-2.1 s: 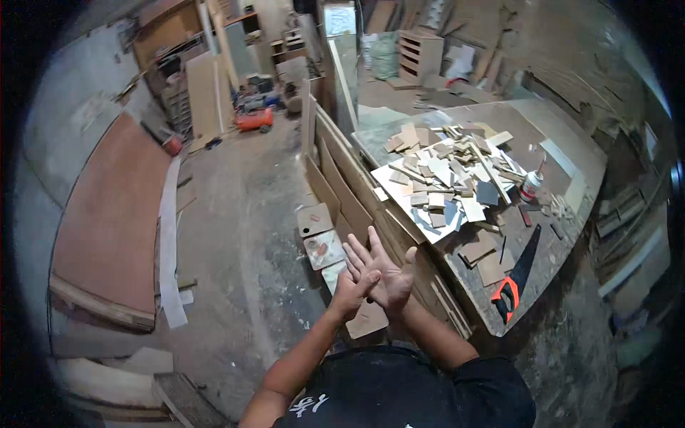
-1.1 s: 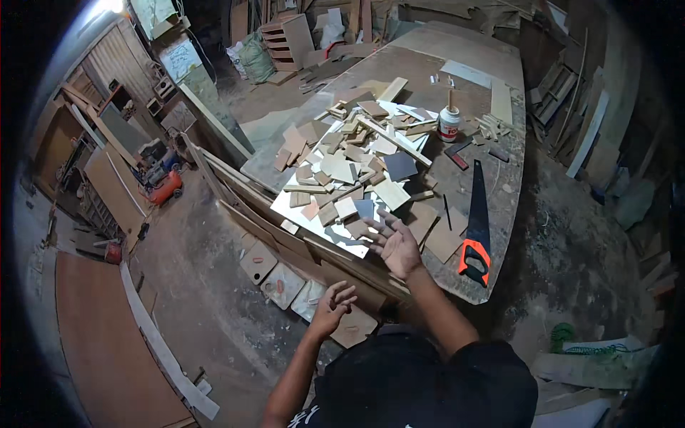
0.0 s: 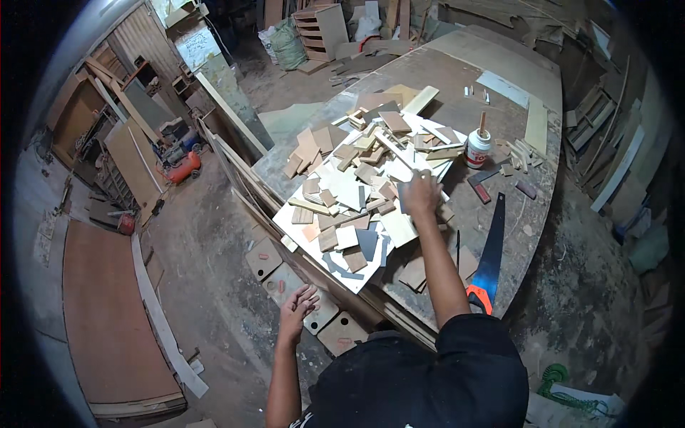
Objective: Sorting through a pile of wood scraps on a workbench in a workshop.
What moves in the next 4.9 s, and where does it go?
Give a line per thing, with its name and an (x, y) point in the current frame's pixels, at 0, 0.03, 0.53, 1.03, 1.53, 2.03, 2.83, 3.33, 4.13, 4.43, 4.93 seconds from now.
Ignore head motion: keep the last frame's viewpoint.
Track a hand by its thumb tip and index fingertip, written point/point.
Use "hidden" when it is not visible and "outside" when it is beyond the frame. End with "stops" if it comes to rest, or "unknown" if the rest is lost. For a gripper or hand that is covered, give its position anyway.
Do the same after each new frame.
long narrow wood strip: (397, 154) (397, 153) (442, 164) (447, 233) (410, 226) stops
dark gray square panel: (406, 197) (406, 197) (406, 197) (406, 197) (412, 196) (423, 204) (437, 243) stops
pale yellow rectangular board: (398, 227) (398, 227) (398, 227) (398, 227) (398, 227) (398, 227) (398, 227) (423, 240) (422, 255) (425, 257) (429, 260)
small brown rectangular block: hidden hidden hidden hidden hidden hidden (382, 209) (382, 209) (394, 225) (408, 238) (440, 251)
left hand: (308, 301)/(307, 287) (308, 299)/(307, 286) (325, 280)/(327, 268) (324, 277)/(325, 267) (323, 286)/(325, 278) (320, 295)/(321, 285) (342, 261)/(344, 247) (367, 223)/(363, 205) (392, 228)/(392, 235) (400, 241)/(404, 240) (379, 222)/(377, 213)
right hand: (407, 188)/(414, 176) (414, 186)/(421, 174) (451, 209)/(452, 207) (441, 263)/(446, 261) (416, 206)/(436, 177) (429, 210)/(443, 196) (412, 221)/(422, 225) (434, 245)/(436, 241) (423, 244)/(428, 233) (415, 237)/(413, 236) (447, 251)/(447, 247)

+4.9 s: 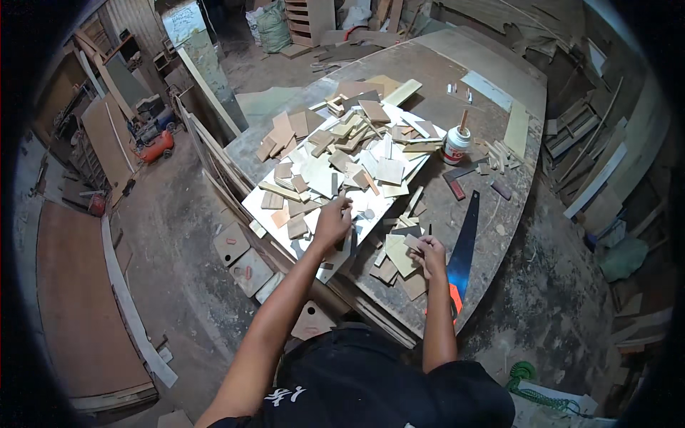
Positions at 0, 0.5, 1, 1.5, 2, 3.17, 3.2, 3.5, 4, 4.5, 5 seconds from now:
small brown rectangular block: (413, 243) (415, 256) (425, 256) (407, 246) hidden hidden hidden hidden hidden hidden hidden
small tan square wood piece: (352, 169) (356, 179) (360, 189) (390, 239) (450, 246) hidden hidden hidden hidden hidden hidden
brown square wood block: hidden hidden hidden hidden hidden (297, 182) (297, 182) (297, 182) (301, 183) (303, 200) (328, 207)
left hand: (353, 210)/(352, 201) (363, 185)/(358, 177) (363, 200)/(354, 182) (383, 246)/(384, 226) (404, 280)/(405, 260) (281, 213)/(284, 214) (281, 215)/(284, 216) (292, 200)/(285, 195) (318, 190)/(303, 171) (317, 211)/(305, 190) (317, 179)/(307, 175)
right hand: (420, 243)/(420, 240) (415, 267)/(422, 251) (426, 265)/(434, 253) (410, 245)/(407, 237) (451, 243)/(456, 236) (422, 261)/(418, 261) (420, 260)/(416, 261) (414, 261)/(413, 261) (414, 293)/(410, 289) (409, 297)/(406, 292) (401, 308)/(397, 303)

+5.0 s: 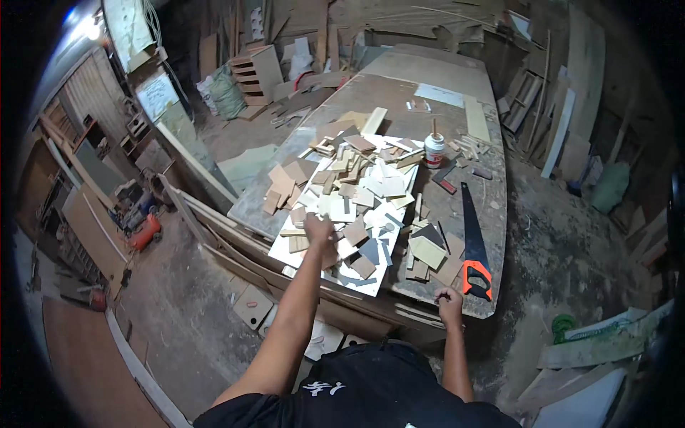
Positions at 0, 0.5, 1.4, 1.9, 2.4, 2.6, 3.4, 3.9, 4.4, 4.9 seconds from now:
large yellowish house-shaped panel: (334, 208) (311, 200) (389, 247) (421, 248) (425, 248) (424, 248) (425, 251) (428, 255) (429, 256) (422, 272)
left hand: (330, 216)/(319, 216) (310, 211)/(312, 215) (373, 226)/(374, 218) (404, 236)/(406, 228) (409, 234)/(415, 226) (406, 234)/(414, 225) (404, 240)/(410, 229) (408, 244)/(415, 236) (410, 247)/(415, 239) (404, 271)/(411, 259)
right hand: (441, 299)/(437, 296) (454, 310)/(451, 306) (394, 262)/(396, 253) (413, 266)/(412, 263) (418, 272)/(411, 268) (419, 273)/(411, 268) (413, 277)/(446, 256) (413, 279)/(453, 256) (415, 280)/(450, 259) (426, 288)/(437, 267)

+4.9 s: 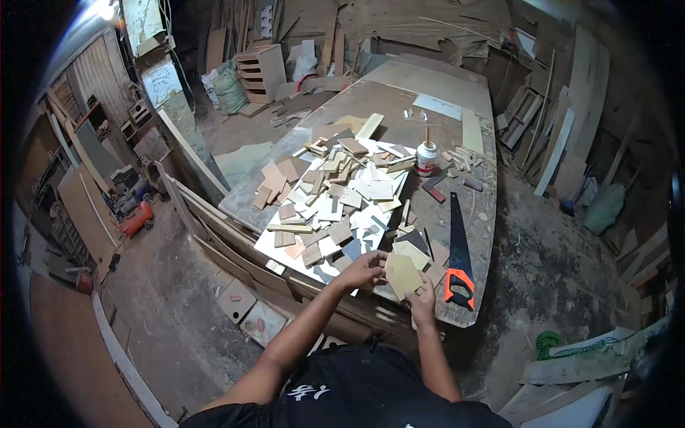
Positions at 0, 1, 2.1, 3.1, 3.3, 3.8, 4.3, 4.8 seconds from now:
small whitish house-shaped panel: hidden hidden hidden (312, 206) (312, 206) (325, 199) (321, 192) (376, 249)
left hand: (384, 272)/(392, 262) (339, 262)/(342, 258) (311, 207)/(311, 204) (383, 209)/(370, 190) (369, 209)/(360, 195) (339, 213)/(323, 201) (329, 207)/(309, 193) (389, 265)/(364, 248)
right hand: (405, 292)/(417, 271) (406, 293)/(424, 280) (404, 294)/(409, 295) (404, 298)/(409, 299) (405, 297)/(409, 298) (404, 298)/(410, 299) (402, 294)/(409, 296) (410, 285)/(412, 287)

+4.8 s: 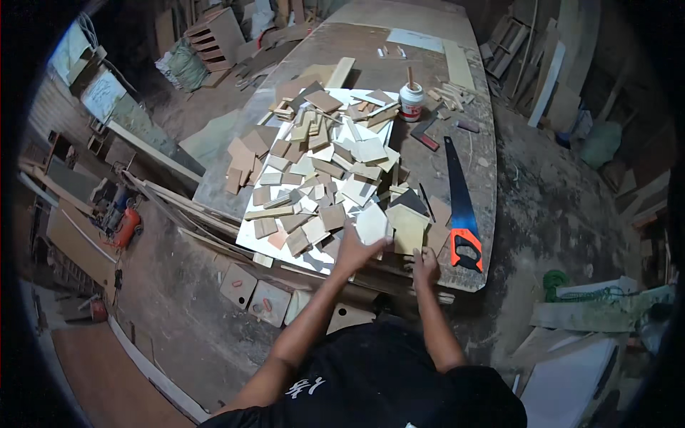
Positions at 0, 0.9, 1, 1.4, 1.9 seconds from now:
large yellowish house-shaped panel: (409, 232) (449, 247) (449, 245) (433, 252) (480, 148)
small whitish house-shaped panel: (371, 224) (435, 240) (435, 240) (428, 236) (480, 137)
left hand: (388, 240)/(358, 220) (419, 257)/(415, 240) (417, 257)/(415, 244) (412, 261)/(411, 250) (395, 258)/(394, 252)
right hand: (414, 250)/(417, 251) (441, 257)/(444, 248) (442, 257)/(442, 246) (443, 248)/(442, 235) (488, 153)/(493, 142)

